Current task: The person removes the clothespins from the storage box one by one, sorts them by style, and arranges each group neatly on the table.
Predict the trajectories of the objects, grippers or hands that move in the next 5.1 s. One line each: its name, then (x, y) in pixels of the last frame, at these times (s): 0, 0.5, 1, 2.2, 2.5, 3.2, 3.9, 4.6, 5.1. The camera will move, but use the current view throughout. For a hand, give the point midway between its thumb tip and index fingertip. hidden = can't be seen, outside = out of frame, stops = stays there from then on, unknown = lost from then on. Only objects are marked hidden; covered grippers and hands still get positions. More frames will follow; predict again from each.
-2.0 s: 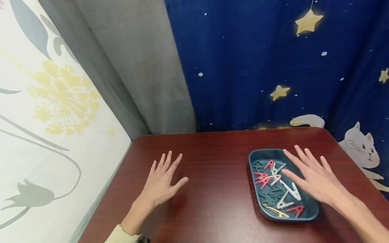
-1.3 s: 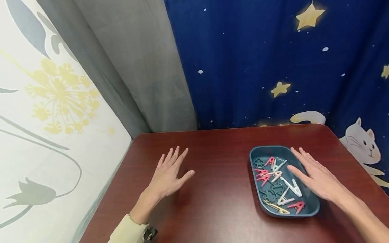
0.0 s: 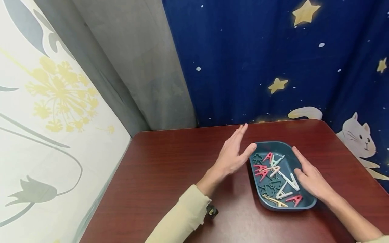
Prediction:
white clothespin: (291, 182) (291, 182) (291, 182) (291, 182) (291, 182) (294, 181) (293, 179) (272, 157) (246, 144)
left hand: (248, 135) (270, 146) (283, 156) (283, 169) (282, 171) (284, 174) (289, 172) (265, 159) (238, 145)

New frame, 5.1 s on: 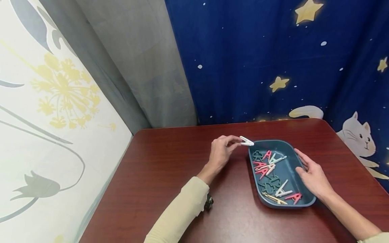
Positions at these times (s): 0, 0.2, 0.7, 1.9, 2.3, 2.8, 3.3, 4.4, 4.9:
white clothespin: (246, 142) (239, 141) (226, 144) (219, 150) stops
left hand: (238, 143) (231, 141) (219, 144) (210, 149) (210, 149) (209, 147) (211, 135) (258, 127) (274, 138)

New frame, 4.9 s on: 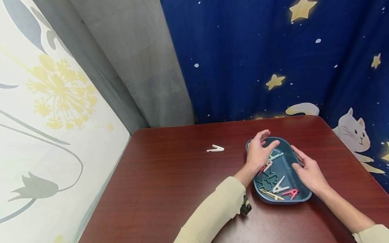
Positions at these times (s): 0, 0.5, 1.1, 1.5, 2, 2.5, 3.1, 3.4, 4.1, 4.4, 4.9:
mint green clothespin: (274, 156) (274, 156) (274, 156) (281, 157) (278, 156) (279, 153) (276, 151) (281, 156) (272, 149) (263, 146) (241, 142)
left hand: (271, 136) (277, 143) (279, 151) (280, 155) (279, 157) (282, 155) (282, 153) (282, 152) (269, 144) (259, 140) (233, 140)

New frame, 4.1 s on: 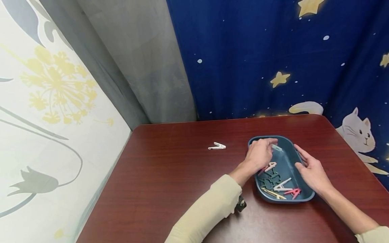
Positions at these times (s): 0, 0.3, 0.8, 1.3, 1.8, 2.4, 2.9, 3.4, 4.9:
mint green clothespin: (276, 148) (267, 145) (244, 141) (223, 147) (219, 158) stops
left hand: (272, 143) (262, 138) (236, 138) (216, 148) (209, 160) (209, 162) (209, 162) (208, 160) (270, 135)

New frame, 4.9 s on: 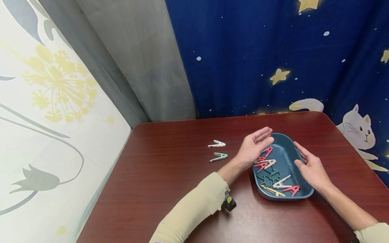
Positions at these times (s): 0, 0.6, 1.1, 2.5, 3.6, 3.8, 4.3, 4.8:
light gray clothespin: (281, 184) (281, 184) (281, 184) (283, 186) (295, 187) (296, 185) (300, 184) (287, 167)
left hand: (269, 133) (287, 149) (292, 163) (286, 177) (286, 178) (287, 177) (290, 177) (275, 163)

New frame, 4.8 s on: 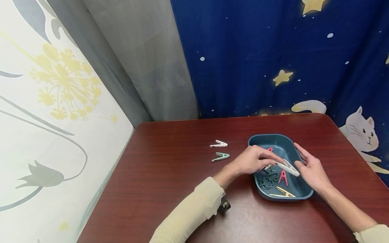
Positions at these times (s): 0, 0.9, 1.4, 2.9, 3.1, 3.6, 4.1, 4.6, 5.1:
light gray clothespin: (289, 167) (236, 155) (226, 166) (224, 170) stops
left hand: (277, 164) (225, 157) (216, 166) (211, 173) (211, 168) (217, 137) (241, 121) (265, 133) (269, 146)

